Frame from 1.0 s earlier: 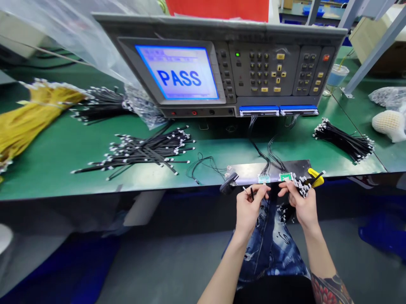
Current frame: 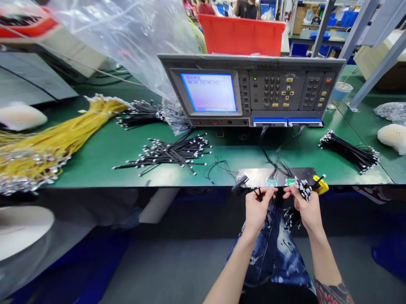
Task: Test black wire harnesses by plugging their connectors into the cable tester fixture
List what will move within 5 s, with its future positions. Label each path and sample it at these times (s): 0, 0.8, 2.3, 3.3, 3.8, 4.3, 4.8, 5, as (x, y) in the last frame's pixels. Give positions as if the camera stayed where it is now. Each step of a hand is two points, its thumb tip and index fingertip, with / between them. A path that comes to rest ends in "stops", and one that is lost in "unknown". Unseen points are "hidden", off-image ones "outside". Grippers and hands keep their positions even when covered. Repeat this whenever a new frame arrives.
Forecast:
bundle of black wire harnesses: (299, 201) (302, 217) (300, 199) (349, 271) (351, 291) (339, 301) outside (360, 258)
single black wire harness: (259, 193) (272, 219) (249, 217) hidden hidden hidden hidden (258, 195)
left hand: (276, 186)/(277, 193) (286, 221)/(286, 231) (267, 211)/(271, 212) (276, 190)/(279, 194) stops
right hand: (291, 185)/(286, 194) (286, 210)/(283, 209) (293, 184)/(290, 193) (367, 271)/(348, 286) (355, 303)/(342, 294) unknown

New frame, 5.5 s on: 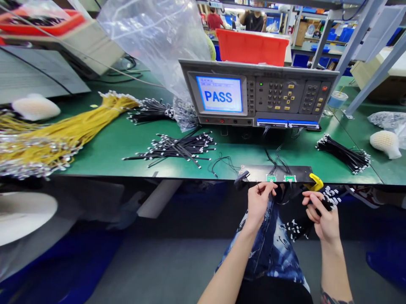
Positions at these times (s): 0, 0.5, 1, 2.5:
bundle of black wire harnesses: (315, 213) (300, 197) (304, 215) (297, 197)
single black wire harness: (259, 189) (259, 187) (257, 200) hidden
left hand: (276, 183)/(278, 188) (277, 181)/(277, 185) (272, 196)/(270, 201) (259, 204)/(261, 204)
right hand: (311, 195)/(305, 194) (291, 181)/(286, 187) (301, 201)/(300, 210) (290, 182)/(288, 190)

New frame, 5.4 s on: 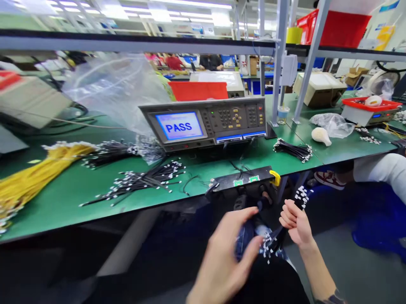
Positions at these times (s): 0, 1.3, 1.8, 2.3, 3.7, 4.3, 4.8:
bundle of black wire harnesses: (287, 223) (275, 205) (278, 197) (252, 263) (249, 240) (245, 239) (268, 212)
left hand: (259, 245)/(256, 223) (246, 200)/(261, 198) (238, 206)/(254, 205) (255, 231)/(243, 248) (271, 231)/(255, 241) (260, 219)/(249, 234) (232, 205)/(248, 201)
right hand: (285, 201)/(295, 217) (272, 193)/(273, 214) (267, 196)/(273, 218) (248, 288)/(251, 284) (279, 189)/(258, 174) (228, 264)/(248, 266) (267, 200)/(267, 226)

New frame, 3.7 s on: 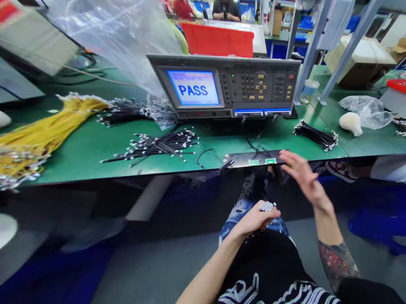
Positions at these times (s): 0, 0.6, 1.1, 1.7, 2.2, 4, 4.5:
bundle of black wire harnesses: (261, 220) (257, 218) (284, 197) (266, 211) (253, 239) (326, 168) (317, 129)
left hand: (284, 215)/(267, 221) (277, 204)/(262, 214) (245, 184)/(262, 182) (254, 203)/(276, 198) (263, 219)/(250, 239) unknown
right hand: (307, 177)/(279, 157) (240, 238)/(257, 240) (287, 185)/(281, 209) (260, 227)/(272, 232) unknown

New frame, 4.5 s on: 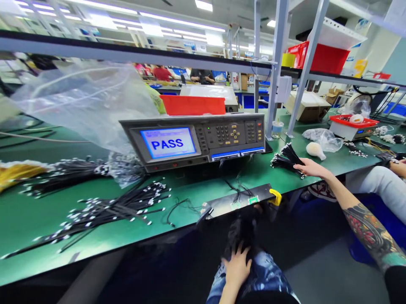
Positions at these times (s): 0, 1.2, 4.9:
left hand: (246, 261)/(250, 248) (245, 261)/(251, 248) (125, 226)/(140, 187)
right hand: (290, 167)/(298, 167) (292, 160)/(292, 160) (279, 253)/(277, 252)

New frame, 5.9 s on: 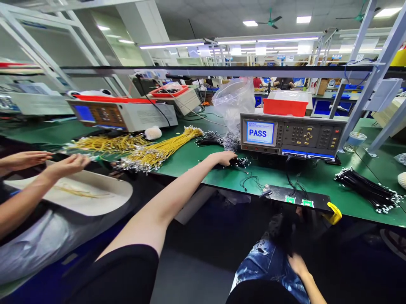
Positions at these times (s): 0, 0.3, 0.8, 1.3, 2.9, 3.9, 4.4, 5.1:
bundle of black wire harnesses: (232, 161) (227, 162) (227, 163) (227, 163) (226, 160) (206, 141) (269, 202) (295, 234)
left hand: (229, 165)/(236, 161) (224, 160)/(230, 159) (213, 160)/(210, 156) (223, 172)/(228, 154) (224, 161)/(232, 158) (214, 130)/(215, 145) (276, 190)/(278, 206) (310, 245)/(293, 258)

